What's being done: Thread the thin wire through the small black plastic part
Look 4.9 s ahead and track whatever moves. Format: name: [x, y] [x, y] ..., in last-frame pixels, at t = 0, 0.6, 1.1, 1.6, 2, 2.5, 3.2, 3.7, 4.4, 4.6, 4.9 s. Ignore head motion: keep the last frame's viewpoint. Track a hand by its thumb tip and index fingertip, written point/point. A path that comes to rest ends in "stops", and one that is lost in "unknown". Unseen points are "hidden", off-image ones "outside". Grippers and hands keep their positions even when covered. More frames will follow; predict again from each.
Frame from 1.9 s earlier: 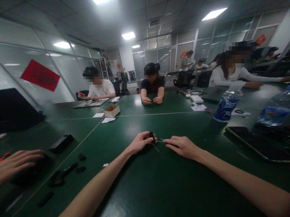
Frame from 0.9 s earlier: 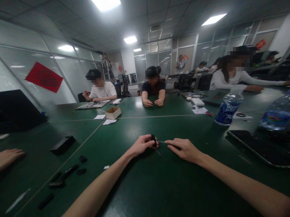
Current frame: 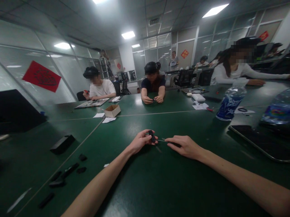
left hand: [153, 136]/[154, 132] [154, 135]/[154, 133] [156, 136]/[155, 134] [156, 137]/[156, 134] [156, 138]/[156, 135] [157, 140]/[157, 136] stops

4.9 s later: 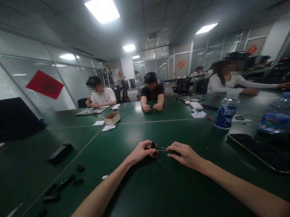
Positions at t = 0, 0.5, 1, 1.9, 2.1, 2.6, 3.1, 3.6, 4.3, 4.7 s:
left hand: [157, 151]/[157, 146] [156, 150]/[156, 146] [156, 151]/[156, 146] [156, 150]/[156, 146] [157, 149]/[156, 146] [157, 149]/[156, 146] [157, 149]/[156, 146] [158, 149]/[156, 146] [157, 148]/[156, 145] [155, 145]/[154, 143]
right hand: [169, 154]/[166, 151] [168, 155]/[165, 152] [168, 155]/[165, 152] [168, 155]/[165, 152] [168, 154]/[164, 152] [168, 153]/[164, 151] [169, 153]/[165, 152] [169, 153]/[165, 152] [175, 157]/[164, 151] [170, 161]/[160, 151]

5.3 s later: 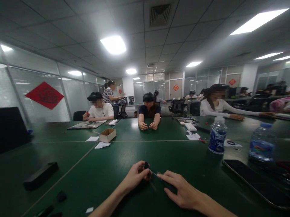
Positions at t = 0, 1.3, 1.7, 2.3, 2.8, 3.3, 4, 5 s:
black-handled tool with thin metal shaft: [161, 177] [162, 178] [161, 179] [161, 179] [167, 175] [164, 178] stops
right hand: [167, 191]/[154, 176] [165, 188]/[155, 174] [166, 189]/[154, 175] [166, 191]/[154, 176] [167, 178]/[162, 174] [165, 181]/[160, 176] [165, 181]/[159, 175] [166, 183]/[161, 180]

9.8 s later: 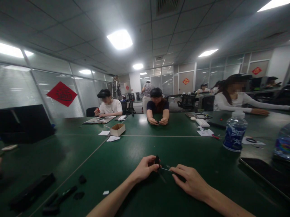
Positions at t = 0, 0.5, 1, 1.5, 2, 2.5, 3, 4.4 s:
left hand: [161, 166]/[161, 163] [160, 166]/[161, 162] [160, 165]/[161, 162] [158, 163]/[160, 156] [158, 167]/[162, 162] [160, 163]/[161, 159] [158, 159]/[160, 159] [161, 161]/[161, 165]

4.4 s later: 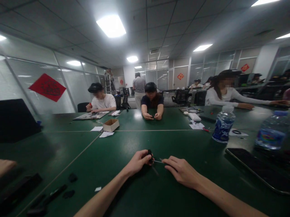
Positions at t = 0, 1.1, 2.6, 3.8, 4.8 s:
right hand: [167, 166]/[161, 162] [166, 166]/[161, 163] [167, 167]/[161, 164] [168, 160]/[163, 157] [167, 168]/[163, 165]

